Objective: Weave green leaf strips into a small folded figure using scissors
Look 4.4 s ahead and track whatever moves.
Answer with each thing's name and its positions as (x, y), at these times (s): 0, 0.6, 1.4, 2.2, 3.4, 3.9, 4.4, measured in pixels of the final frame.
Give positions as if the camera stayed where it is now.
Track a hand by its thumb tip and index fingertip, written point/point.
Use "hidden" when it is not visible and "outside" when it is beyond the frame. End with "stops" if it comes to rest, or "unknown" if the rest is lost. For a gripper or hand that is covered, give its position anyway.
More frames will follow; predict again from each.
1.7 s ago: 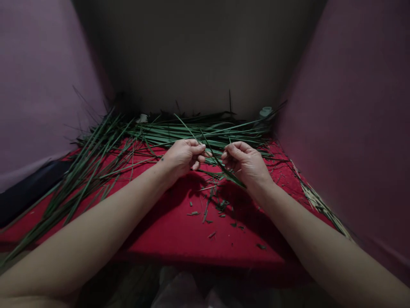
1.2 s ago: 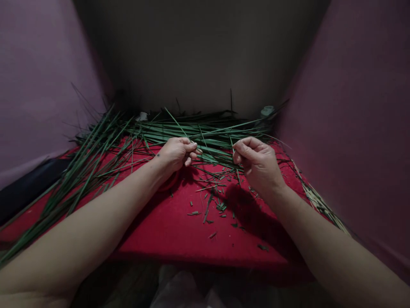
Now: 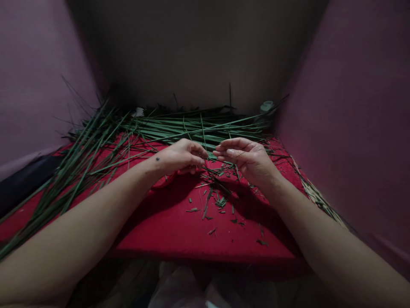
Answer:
green leaf strip figure: (210, 164) (220, 166) (221, 165) (224, 158) (223, 157) stops
left hand: (207, 164)/(210, 159) (217, 153)/(217, 162) (225, 165)/(225, 175) (220, 185)/(239, 178) unknown
right hand: (228, 153)/(226, 145) (218, 164)/(221, 175) (218, 171)/(221, 172) (222, 165)/(226, 160) (225, 164)/(229, 160) (227, 165)/(229, 158) (227, 163)/(226, 156)

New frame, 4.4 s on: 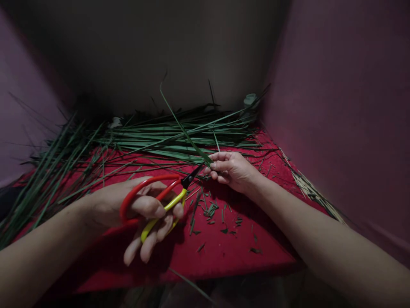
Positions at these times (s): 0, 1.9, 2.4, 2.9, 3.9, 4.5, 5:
green leaf strip figure: (206, 159) (216, 134) (221, 120) (225, 139) (224, 148) stops
scissors with yellow and red handles: hidden hidden (142, 173) (144, 171) (148, 167) stops
right hand: (211, 168)/(209, 160) (221, 140)/(220, 132) (228, 127)/(226, 121) (228, 149)/(230, 143) (227, 156)/(228, 149) stops

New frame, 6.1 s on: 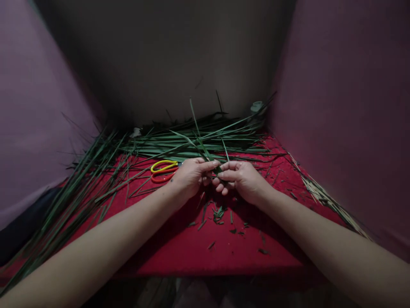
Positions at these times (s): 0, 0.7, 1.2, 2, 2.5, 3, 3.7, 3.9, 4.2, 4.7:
green leaf strip figure: (215, 167) (215, 165) (215, 172) (215, 175) (216, 169) (215, 171) stops
left hand: (221, 163)/(215, 167) (204, 155)/(202, 159) (214, 172)/(210, 172) (210, 177)/(209, 179) (208, 165)/(208, 168) (209, 166)/(209, 165) (213, 172)/(208, 176) (208, 166)/(204, 171) (202, 161)/(198, 165) unknown
right hand: (218, 175)/(220, 170) (218, 175)/(221, 173) (217, 181)/(220, 180) (218, 184)/(220, 185) (219, 177)/(222, 175) stops

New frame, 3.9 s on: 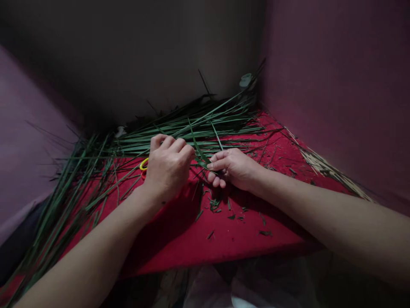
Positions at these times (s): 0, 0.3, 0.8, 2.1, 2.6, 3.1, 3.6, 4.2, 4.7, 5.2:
left hand: (196, 155)/(193, 161) (189, 150)/(187, 156) unknown

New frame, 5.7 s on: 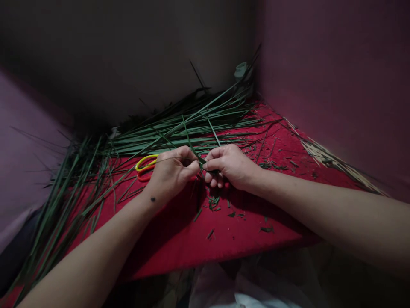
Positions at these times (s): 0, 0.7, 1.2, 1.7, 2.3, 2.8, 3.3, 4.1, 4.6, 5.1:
left hand: (197, 164)/(197, 167) (199, 165)/(200, 169) (200, 165)/(199, 168) (199, 165)/(199, 168) (201, 162)/(198, 166) (198, 166)/(198, 166) (197, 166)/(198, 168) (194, 163)/(196, 165) (192, 160)/(191, 161) (197, 162)/(194, 166)

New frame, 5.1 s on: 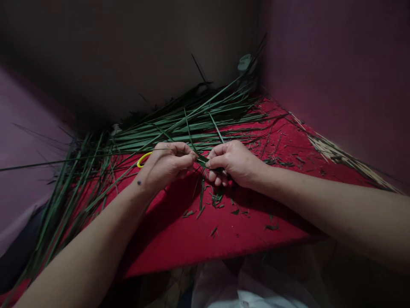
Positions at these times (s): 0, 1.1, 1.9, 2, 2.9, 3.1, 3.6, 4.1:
left hand: (199, 158)/(196, 162) (193, 155)/(189, 158) (171, 144)/(174, 149) (170, 141)/(174, 146) (188, 154)/(196, 151) (193, 158)/(194, 157) (193, 158)/(195, 157) (188, 156)/(195, 156)
right hand: (208, 168)/(211, 167) (208, 166)/(210, 166) (207, 166)/(210, 166) (205, 167)/(208, 166) (210, 164)/(207, 159) (212, 163)/(208, 158) (210, 161)/(207, 157) (210, 163)/(208, 154)

